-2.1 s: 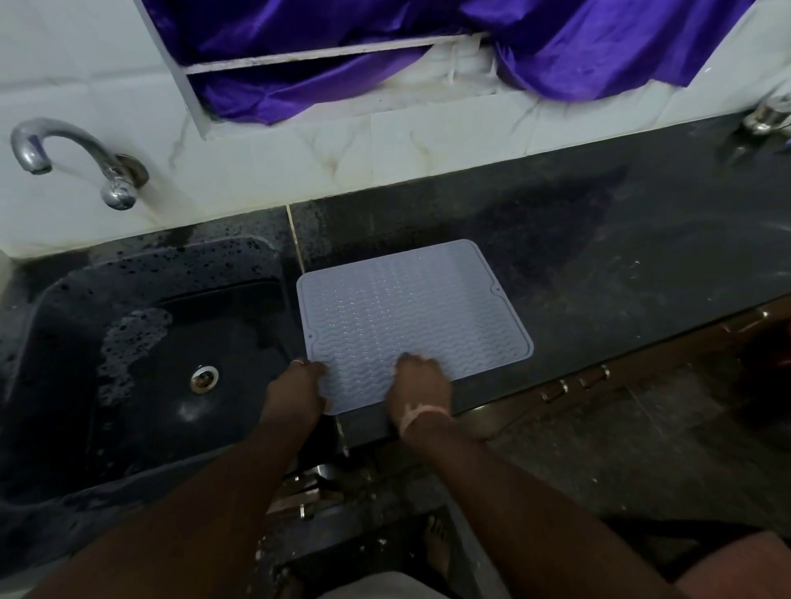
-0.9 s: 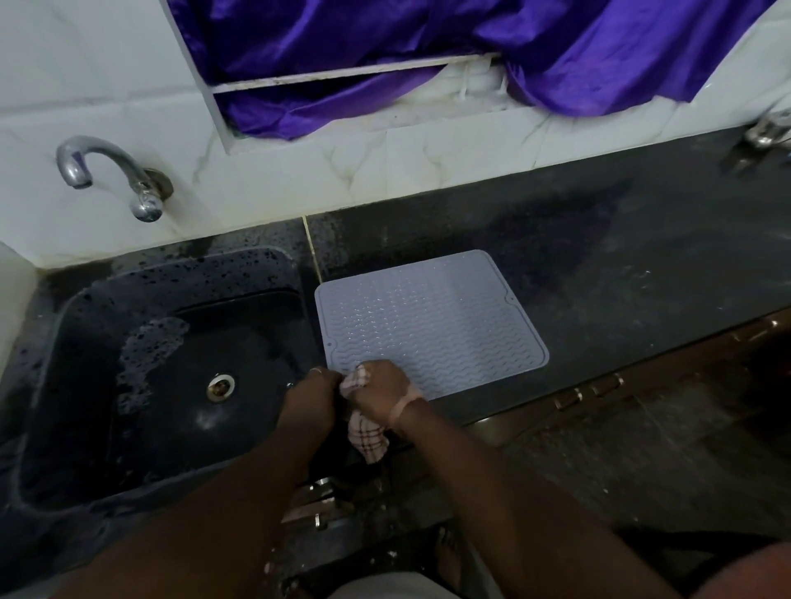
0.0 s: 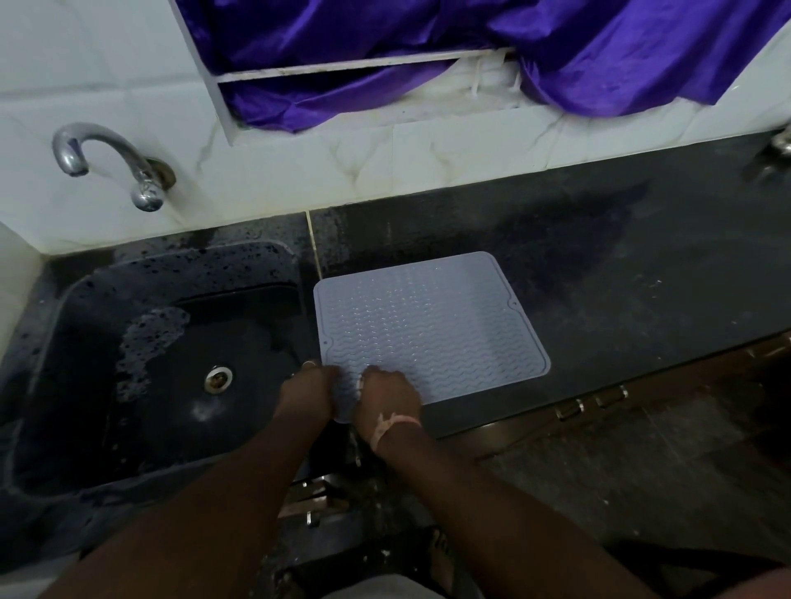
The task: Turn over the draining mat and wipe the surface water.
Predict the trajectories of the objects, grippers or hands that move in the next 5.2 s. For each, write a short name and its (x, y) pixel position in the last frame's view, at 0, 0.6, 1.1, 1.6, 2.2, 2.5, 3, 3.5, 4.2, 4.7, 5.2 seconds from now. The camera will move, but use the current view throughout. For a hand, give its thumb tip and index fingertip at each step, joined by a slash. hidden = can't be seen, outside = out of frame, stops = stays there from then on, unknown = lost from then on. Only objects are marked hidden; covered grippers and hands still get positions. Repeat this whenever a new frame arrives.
pink checkered cloth: (361, 387) (501, 371) (358, 379) (518, 325) (369, 363) (329, 381) (519, 324) (401, 360) (479, 327) (322, 370) (519, 350)
left hand: (335, 393)/(341, 371) (323, 399)/(335, 368) (336, 380)/(342, 362) (331, 387)/(334, 364) (330, 392)/(336, 365) (322, 384)/(329, 375) (346, 388)/(350, 349) (349, 390)/(352, 351) (330, 369)/(331, 356) (317, 363)/(323, 360) (342, 381)/(339, 344)
right hand: (363, 398)/(367, 387) (509, 336)/(516, 335) (365, 388)/(361, 384) (516, 334)/(519, 332) (374, 383)/(377, 368) (332, 391)/(327, 387) (518, 323)/(523, 325) (412, 369)/(411, 354) (479, 332)/(483, 335) (329, 372)/(319, 369) (525, 308)/(531, 313)

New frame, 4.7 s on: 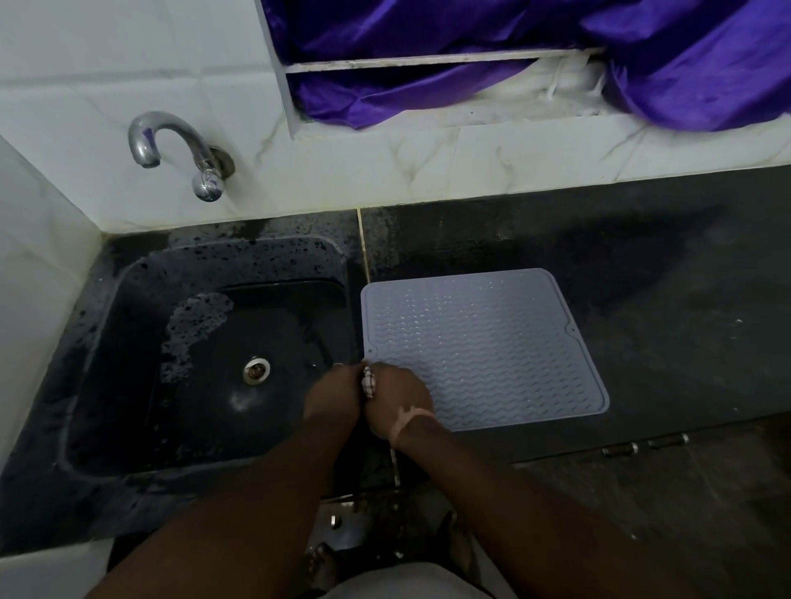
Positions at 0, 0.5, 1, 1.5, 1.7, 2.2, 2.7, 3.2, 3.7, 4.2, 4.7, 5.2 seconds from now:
pink checkered cloth: (368, 383) (578, 384) (506, 352) (403, 371) (375, 378) (583, 327) (436, 358) (371, 363) (552, 375) (467, 342) (507, 345) (547, 348)
left hand: (363, 375)/(369, 371) (387, 395)/(385, 355) (386, 395)/(384, 355) (388, 384)/(389, 361) (377, 373)/(378, 353) (402, 387)/(391, 339) (402, 391)/(386, 352) (368, 365)/(380, 351) (382, 368)/(381, 336) (381, 371)/(383, 337) (381, 354)/(378, 346) (385, 363)/(379, 326)
right hand: (376, 386)/(365, 381) (590, 340)/(595, 345) (509, 361)/(510, 358) (406, 387)/(408, 370) (376, 399)/(373, 370) (578, 331)/(583, 328) (442, 375)/(440, 362) (371, 371)/(365, 364) (557, 337)/(565, 337) (474, 356)/(474, 346) (375, 364)/(373, 345) (557, 315)/(559, 315)

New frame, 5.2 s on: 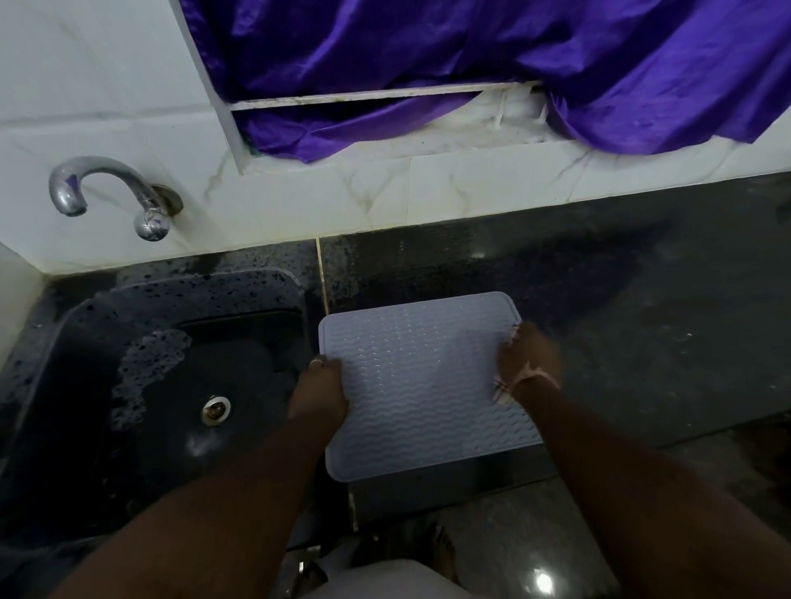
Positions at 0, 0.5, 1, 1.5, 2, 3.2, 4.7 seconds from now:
pink checkered cloth: (506, 374) (413, 366) (376, 385) (461, 341) (360, 357) (338, 356) (345, 350)
left hand: (343, 400)/(336, 361) (347, 405)/(334, 367) (336, 383)/(340, 366) (342, 393)/(335, 354) (343, 389)/(341, 362) (333, 367)/(333, 358) (342, 364)/(341, 346)
right hand: (513, 341)/(516, 340) (426, 378)/(422, 365) (368, 366)/(366, 367) (466, 351)/(466, 343) (355, 365)/(357, 363) (336, 361)/(341, 353) (348, 354)/(350, 347)

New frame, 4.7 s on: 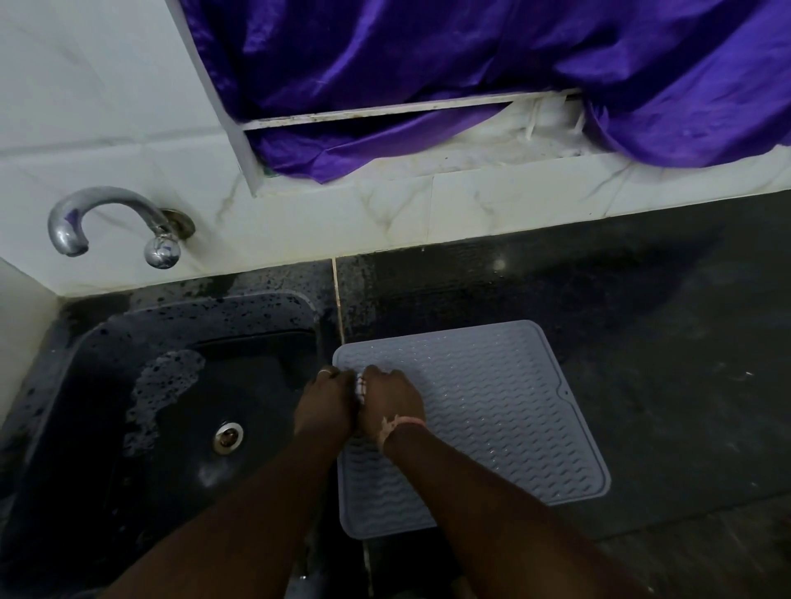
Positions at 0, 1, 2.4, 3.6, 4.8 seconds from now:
pink checkered cloth: (361, 387) (498, 351) (364, 376) (375, 364) (380, 367)
left hand: (357, 401)/(357, 381) (372, 413)/(359, 368) (341, 393)/(341, 379) (376, 391)/(369, 363) (355, 377)/(340, 340)
right hand: (363, 392)/(366, 383) (500, 358)/(502, 353) (346, 376)/(344, 368) (370, 375)/(373, 370) (363, 349)/(363, 342)

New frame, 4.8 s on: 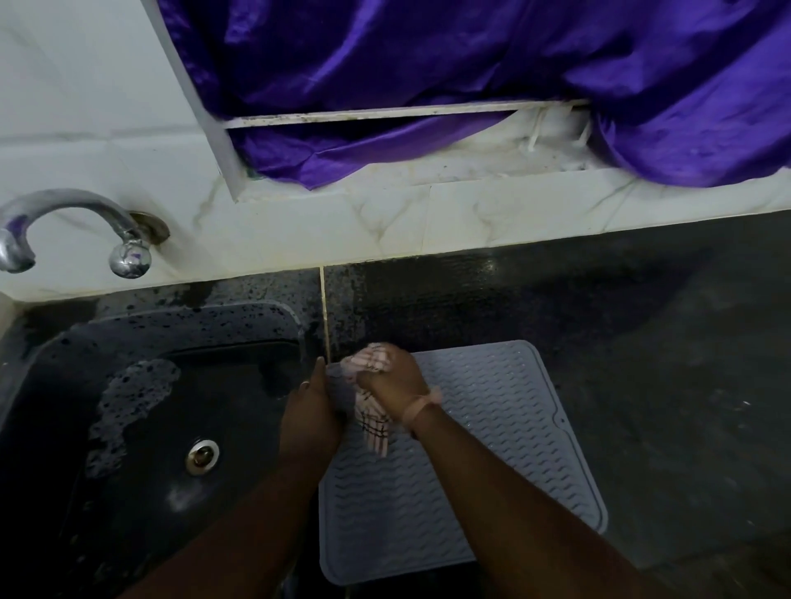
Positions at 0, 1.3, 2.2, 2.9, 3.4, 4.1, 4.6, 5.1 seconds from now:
pink checkered cloth: (370, 393) (447, 407) (472, 383) (478, 419) (485, 447) (517, 368) (372, 372) (460, 367)
left hand: (342, 401)/(326, 360) (444, 342)/(420, 339) (451, 386)/(460, 358) (438, 380)/(456, 338) (478, 431)/(487, 428) (340, 424)/(346, 371) (341, 426)/(335, 368) (324, 408)/(333, 374)
right hand: (352, 373)/(351, 366) (467, 403)/(436, 399) (487, 416)/(473, 366) (501, 393)/(499, 383) (496, 429)/(481, 417) (492, 387)/(510, 354) (364, 375)/(360, 370) (439, 383)/(452, 358)

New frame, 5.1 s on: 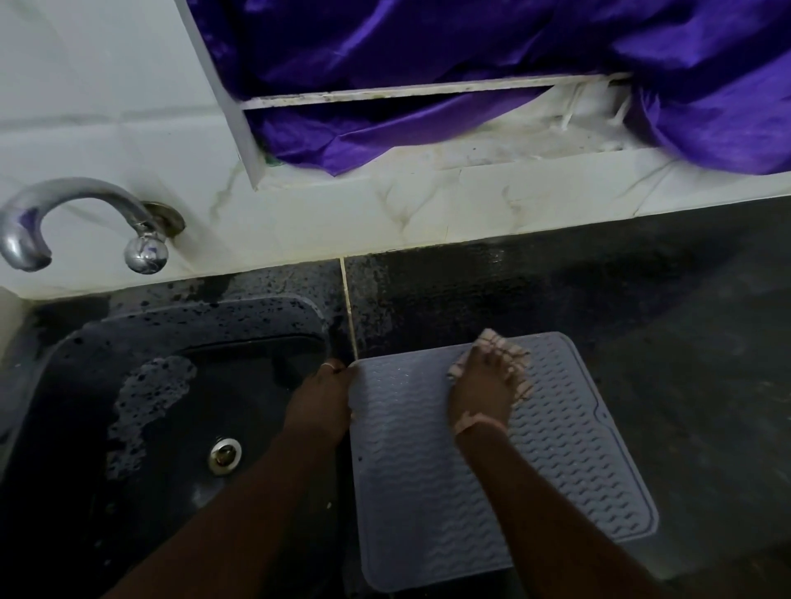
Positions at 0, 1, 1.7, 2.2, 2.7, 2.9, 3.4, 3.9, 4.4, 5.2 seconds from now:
pink checkered cloth: (494, 362) (383, 382) (493, 381) (552, 347) (413, 407) (437, 406) (506, 422) (509, 395) (441, 430) (477, 428)
left hand: (354, 407)/(361, 371) (344, 405)/(355, 384) (351, 422)/(346, 382) (351, 432)/(346, 382) (350, 438)/(348, 383) (348, 440)/(350, 388) (355, 462)/(349, 411) (354, 467)/(350, 415) (349, 470)/(352, 415) (355, 497)/(360, 430)
right hand: (473, 379)/(485, 352) (367, 398)/(377, 369) (467, 403)/(483, 368) (544, 338)/(536, 354) (396, 437)/(395, 393) (425, 405)/(420, 394) (481, 440)/(491, 411) (501, 398)/(495, 388) (417, 450)/(426, 414) (448, 442)/(464, 407)

